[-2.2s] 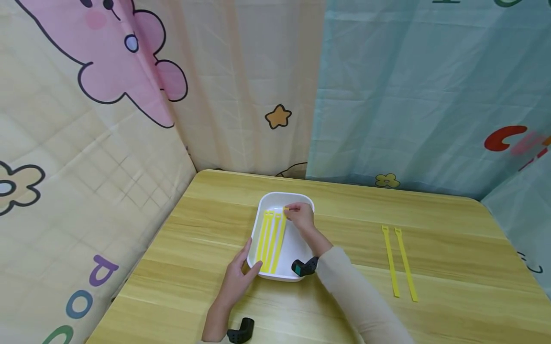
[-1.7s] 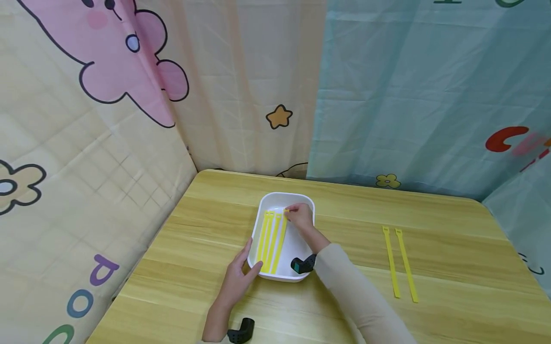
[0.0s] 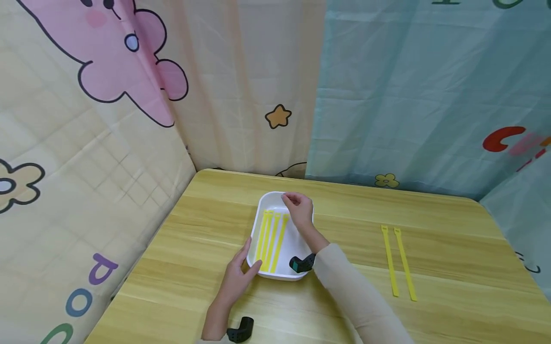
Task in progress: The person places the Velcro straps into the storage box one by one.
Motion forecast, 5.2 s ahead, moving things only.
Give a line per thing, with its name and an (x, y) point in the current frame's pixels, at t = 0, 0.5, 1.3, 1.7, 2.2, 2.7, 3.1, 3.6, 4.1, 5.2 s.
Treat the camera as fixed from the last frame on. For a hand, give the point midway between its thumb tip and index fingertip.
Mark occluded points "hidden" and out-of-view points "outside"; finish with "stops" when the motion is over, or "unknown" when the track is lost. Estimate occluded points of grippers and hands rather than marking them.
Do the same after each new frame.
right hand: (281, 196) (299, 194) (336, 205) (359, 207) (382, 208) (392, 214) (387, 223) (383, 226) stops

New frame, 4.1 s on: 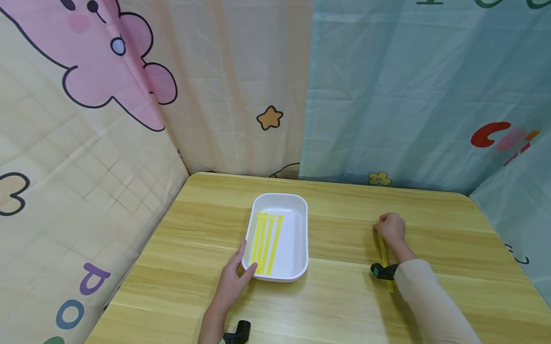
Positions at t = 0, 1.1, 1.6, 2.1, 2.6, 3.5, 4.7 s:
yellow Velcro strap: (385, 258) (379, 258) (386, 258) (387, 257) (387, 255) (383, 245) (374, 227)
right hand: (377, 224) (375, 225) (375, 225) (376, 218) (377, 213) (377, 203) (368, 191)

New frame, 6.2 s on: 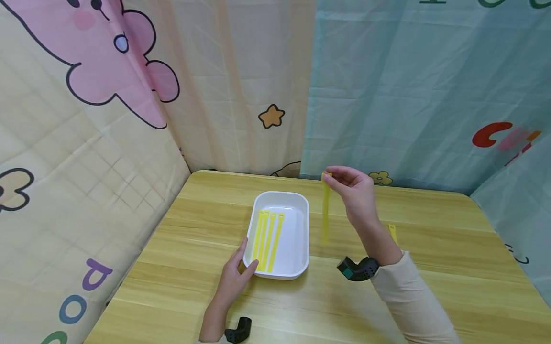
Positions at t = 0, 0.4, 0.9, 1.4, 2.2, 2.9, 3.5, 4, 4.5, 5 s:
yellow Velcro strap: (325, 209) (311, 215) (297, 223) (286, 235) (283, 241) stops
right hand: (323, 174) (309, 178) (296, 190) (286, 201) (285, 208) (284, 207) (283, 209) (285, 211) (286, 212) (288, 201)

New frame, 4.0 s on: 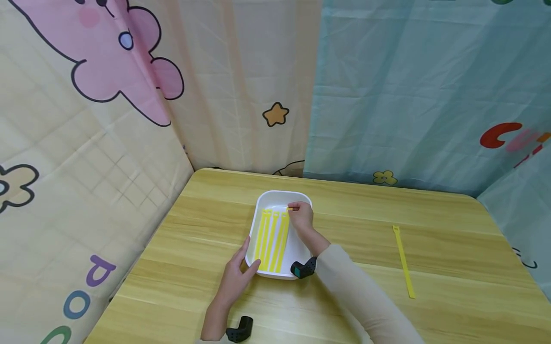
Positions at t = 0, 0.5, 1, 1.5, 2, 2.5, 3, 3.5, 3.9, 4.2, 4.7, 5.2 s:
right hand: (288, 210) (289, 211) (291, 201) (302, 196) (319, 197) (336, 204) (350, 207) (372, 205) (387, 208) (398, 216) (398, 224) (396, 227)

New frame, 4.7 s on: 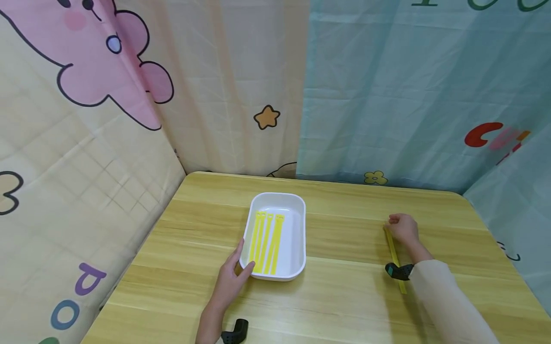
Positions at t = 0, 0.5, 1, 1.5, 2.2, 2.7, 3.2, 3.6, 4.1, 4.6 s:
yellow Velcro strap: (394, 257) (395, 256) (397, 256) (393, 258) (393, 253) (396, 252) (398, 250) (403, 246) (405, 235) hidden
right hand: (388, 223) (387, 225) (385, 225) (384, 228) (385, 221) (386, 215) (389, 213) (394, 209) (392, 203) (377, 195)

